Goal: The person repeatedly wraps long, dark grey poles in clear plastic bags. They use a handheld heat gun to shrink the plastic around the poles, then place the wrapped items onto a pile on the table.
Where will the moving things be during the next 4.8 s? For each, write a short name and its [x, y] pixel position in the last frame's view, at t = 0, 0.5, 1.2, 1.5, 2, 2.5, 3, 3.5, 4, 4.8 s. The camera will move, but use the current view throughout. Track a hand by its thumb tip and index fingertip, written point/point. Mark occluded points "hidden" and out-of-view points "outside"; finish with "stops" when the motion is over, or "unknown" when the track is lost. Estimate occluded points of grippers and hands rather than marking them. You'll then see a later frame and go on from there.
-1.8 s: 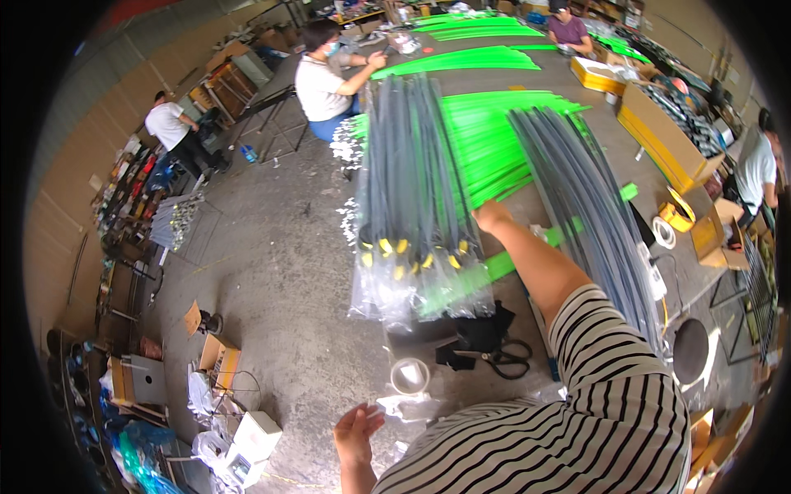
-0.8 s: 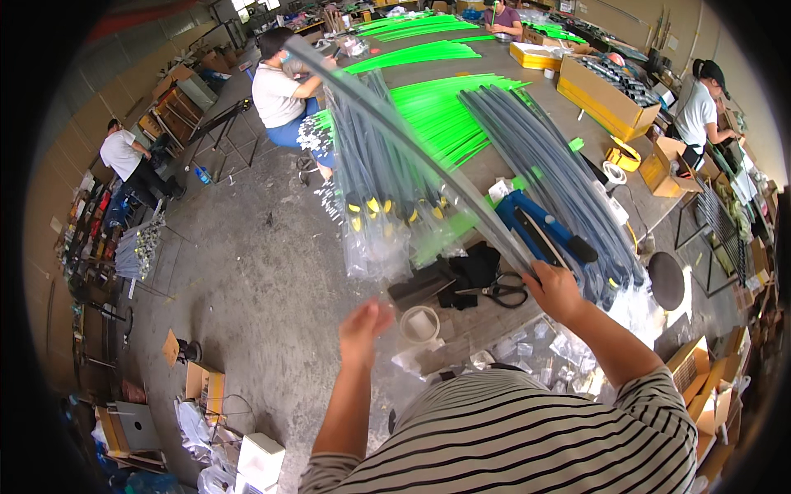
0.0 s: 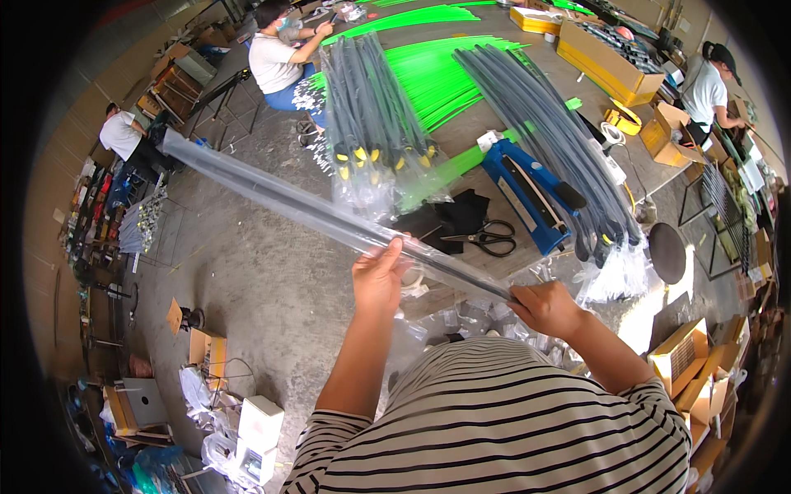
dark grey pole in clear plastic sleeve: [352, 230] [380, 278] [397, 276] [387, 277] [363, 280] [386, 276] [432, 263] [438, 264] [435, 270] [441, 275]
blue heat sealer with black handle: [529, 194] [529, 194] [529, 194] [529, 194] [529, 194] [529, 194] [529, 194] [529, 194] [530, 188] [540, 181]
left hand: [396, 243]/[395, 237] [306, 273]/[307, 267] [292, 290]/[295, 285] [289, 290]/[294, 283] [294, 286]/[299, 278] [329, 280]/[332, 277] [391, 273]/[392, 272] [412, 278]/[413, 274] [415, 279]/[416, 277] [420, 284]/[426, 281]
right hand: [515, 306]/[519, 296] [578, 243]/[575, 244] [589, 241]/[578, 249] [569, 242]/[570, 247] [549, 234]/[542, 246] [561, 234]/[561, 242] [582, 214]/[582, 217] [559, 171]/[560, 173] [563, 225]/[571, 201] [584, 220]/[585, 200]

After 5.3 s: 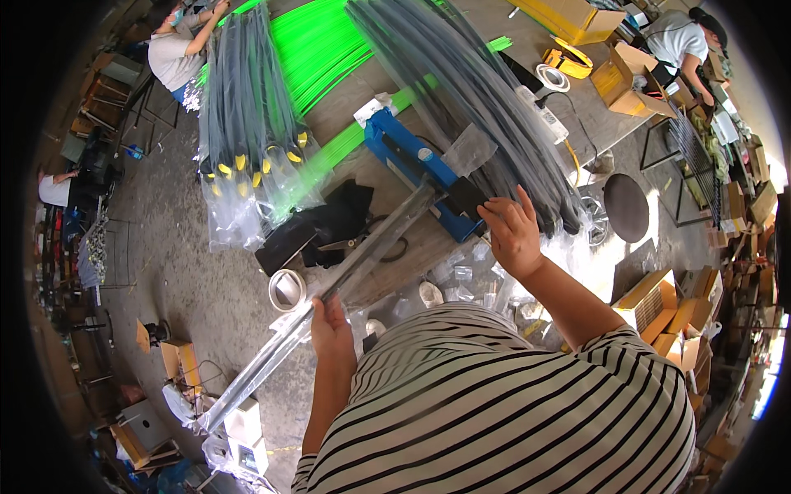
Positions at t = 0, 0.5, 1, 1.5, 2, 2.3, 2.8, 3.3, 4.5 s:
dark grey pole in clear plastic sleeve: [332, 288] [334, 288] [321, 283] [278, 294] [206, 347] [216, 219] [510, 57] hidden hidden
left hand: [313, 300]/[322, 294] [314, 302]/[323, 295] [307, 293]/[315, 287] [253, 316]/[257, 311] [250, 327]/[248, 321] [267, 319]/[278, 301] [284, 324]/[292, 317] [289, 350]/[295, 341] [258, 343]/[266, 334]
right hand: [497, 223]/[485, 209] [498, 222]/[485, 211] [494, 217]/[508, 186] [446, 246]/[474, 214] [378, 339]/[357, 314] [446, 304]/[450, 296] [577, 172]/[585, 177] [446, 90]/[450, 77] [338, 173]/[340, 171]

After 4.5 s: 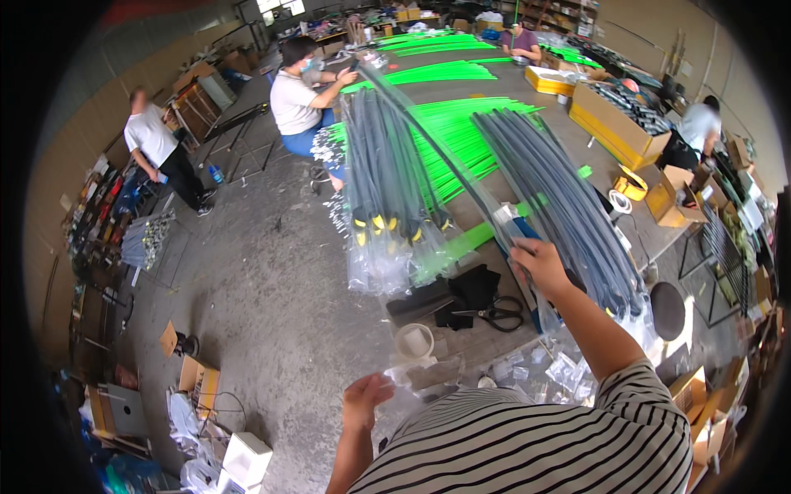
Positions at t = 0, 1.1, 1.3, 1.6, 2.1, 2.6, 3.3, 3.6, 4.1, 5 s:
dark grey pole in clear plastic sleeve: [451, 163] [381, 311] [373, 306] [390, 308] [389, 315] [389, 315] [411, 343] [419, 341] [418, 344] [423, 336]
left hand: [373, 378]/[379, 375] [317, 274]/[324, 275] [336, 284]/[341, 282] [403, 312]/[405, 306] [418, 337]/[434, 323] [386, 313]/[386, 311] [327, 322]/[331, 318] [323, 326]/[328, 321] [332, 334]/[338, 329] [386, 343]/[388, 340]
right hand: [513, 252]/[509, 251] [572, 391]/[559, 400] [577, 381]/[562, 395] [571, 366]/[559, 379] [566, 367]/[558, 382] [565, 369]/[544, 379] [596, 344]/[581, 342] [603, 326]/[598, 328] [592, 313]/[586, 320] [571, 260]/[570, 264]

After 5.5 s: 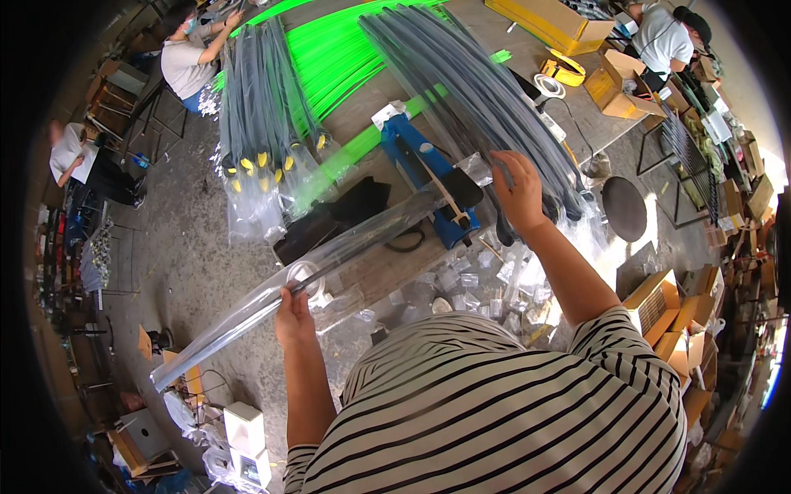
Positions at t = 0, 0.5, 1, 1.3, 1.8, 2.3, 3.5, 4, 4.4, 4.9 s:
dark grey pole in clear plastic sleeve: [309, 278] [309, 270] [306, 274] [305, 274] [292, 273] [244, 304] hidden hidden hidden hidden
dark grey pole in clear plastic sleeve: hidden hidden hidden hidden hidden hidden [277, 81] [287, 71] [247, 107] [208, 245]
left hand: [282, 290]/[287, 286] [282, 282]/[288, 279] [281, 282]/[288, 279] [280, 282]/[287, 278] [275, 279]/[282, 275] [257, 304]/[264, 295] [274, 379]/[280, 372] [267, 369]/[273, 363] [240, 270]/[252, 260] [194, 234]/[197, 229]
right hand: [497, 170]/[496, 156] [493, 221]/[480, 205] [489, 229]/[477, 220] [487, 233]/[477, 222] [483, 254]/[470, 236] [406, 333]/[386, 311] [287, 133]/[303, 131] [317, 109]/[320, 112] [418, 242]/[416, 231] [470, 322]/[455, 310]

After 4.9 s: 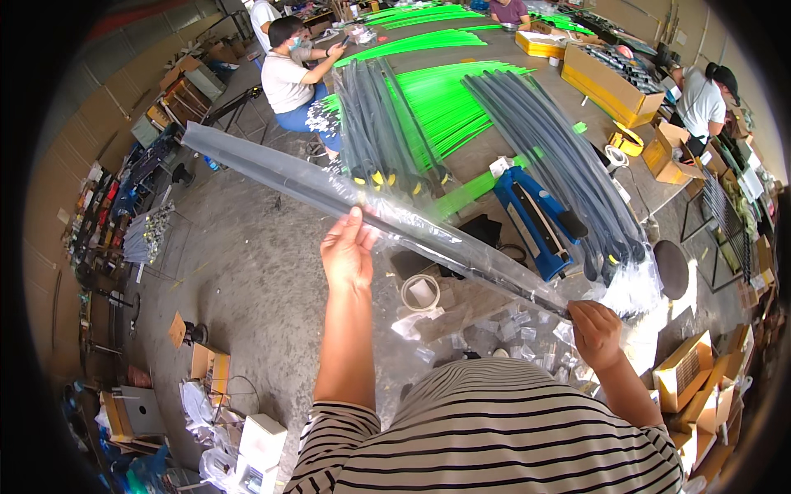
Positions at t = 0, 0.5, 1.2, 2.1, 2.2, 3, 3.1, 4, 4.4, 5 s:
dark grey pole in clear plastic sleeve: [377, 222] [388, 257] [419, 275] [362, 294] [363, 290] [418, 291] [417, 291] [432, 275] [434, 268] [438, 267]
left hand: [357, 212]/[358, 209] [434, 265]/[430, 260] [346, 290]/[348, 283] [303, 304]/[307, 295] [305, 305]/[310, 296] [340, 303]/[343, 297] [341, 304]/[344, 298] [421, 282]/[419, 279] [428, 275]/[425, 272] [427, 275]/[423, 271]
right hand: [581, 320]/[575, 306] [561, 292]/[553, 280] [588, 250]/[581, 252] [603, 249]/[595, 254] [599, 251]/[591, 253] [590, 248]/[584, 250] [588, 249]/[583, 249] [577, 219]/[574, 222] [571, 210]/[569, 213] [579, 209]/[578, 210]

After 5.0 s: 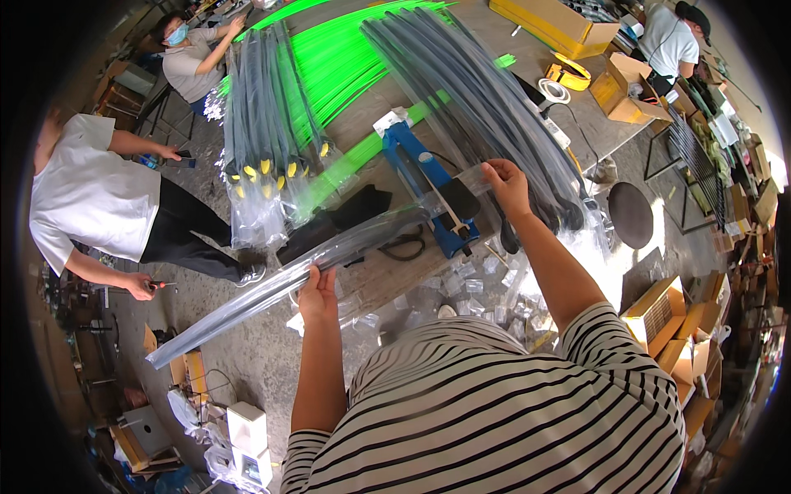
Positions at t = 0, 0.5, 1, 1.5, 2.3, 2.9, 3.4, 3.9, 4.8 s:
dark grey pole in clear plastic sleeve: [315, 262] [316, 262] [320, 263] [320, 263] [321, 265] [323, 265] [322, 264] [312, 271] [485, 96]
left hand: [312, 268]/[310, 263] [317, 266]/[315, 261] [318, 266]/[317, 263] [322, 267]/[321, 263] [325, 266]/[324, 262] [324, 268]/[323, 264] [324, 267]/[323, 263] [317, 268]/[320, 262] [334, 315]/[345, 308]
right hand: [490, 166]/[492, 166] [489, 213]/[488, 193] [441, 239]/[453, 198] [431, 235]/[443, 190] [484, 234]/[474, 211] [487, 238]/[474, 228] [487, 239]/[474, 228] [488, 261]/[475, 238] [552, 239]/[560, 232]

